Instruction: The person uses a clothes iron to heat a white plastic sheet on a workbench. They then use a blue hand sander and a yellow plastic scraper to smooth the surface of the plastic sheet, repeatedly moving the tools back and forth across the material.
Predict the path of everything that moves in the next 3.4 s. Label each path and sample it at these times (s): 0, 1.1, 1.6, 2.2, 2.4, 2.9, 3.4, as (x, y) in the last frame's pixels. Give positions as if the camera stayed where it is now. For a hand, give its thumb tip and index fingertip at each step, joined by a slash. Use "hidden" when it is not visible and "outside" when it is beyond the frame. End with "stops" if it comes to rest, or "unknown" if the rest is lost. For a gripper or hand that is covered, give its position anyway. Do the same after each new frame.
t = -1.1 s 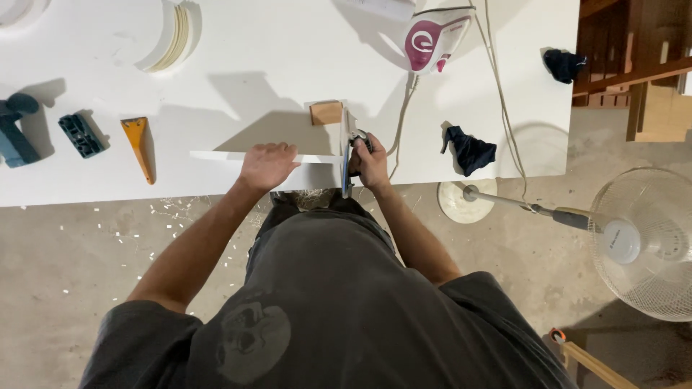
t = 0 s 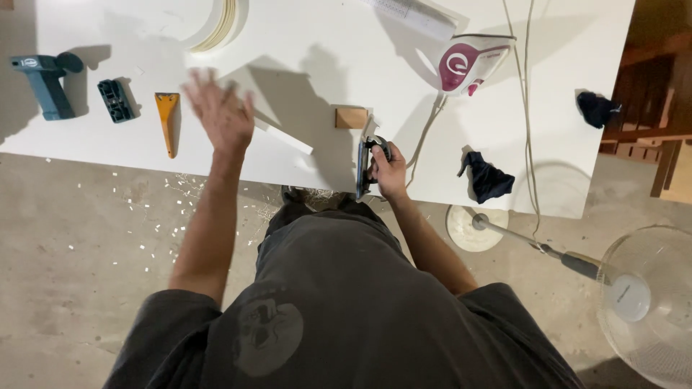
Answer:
white laminated board: (263, 126) (243, 116) (244, 112) (297, 124) (282, 133) (291, 131) (325, 94)
small black-handled iron: (368, 158) (322, 151) (339, 157) (375, 148) stops
left hand: (246, 94)/(234, 80) (274, 143)/(258, 122) (272, 139)/(256, 124) (279, 139)/(262, 120) (296, 140)/(277, 123) (313, 134)/(292, 124) (268, 98)/(237, 82)
right hand: (375, 147)/(376, 156) (332, 140)/(329, 148) (347, 145)/(346, 152) (353, 120)/(349, 102) (331, 132)/(324, 102) (331, 123)/(331, 87) (376, 112)/(402, 102)

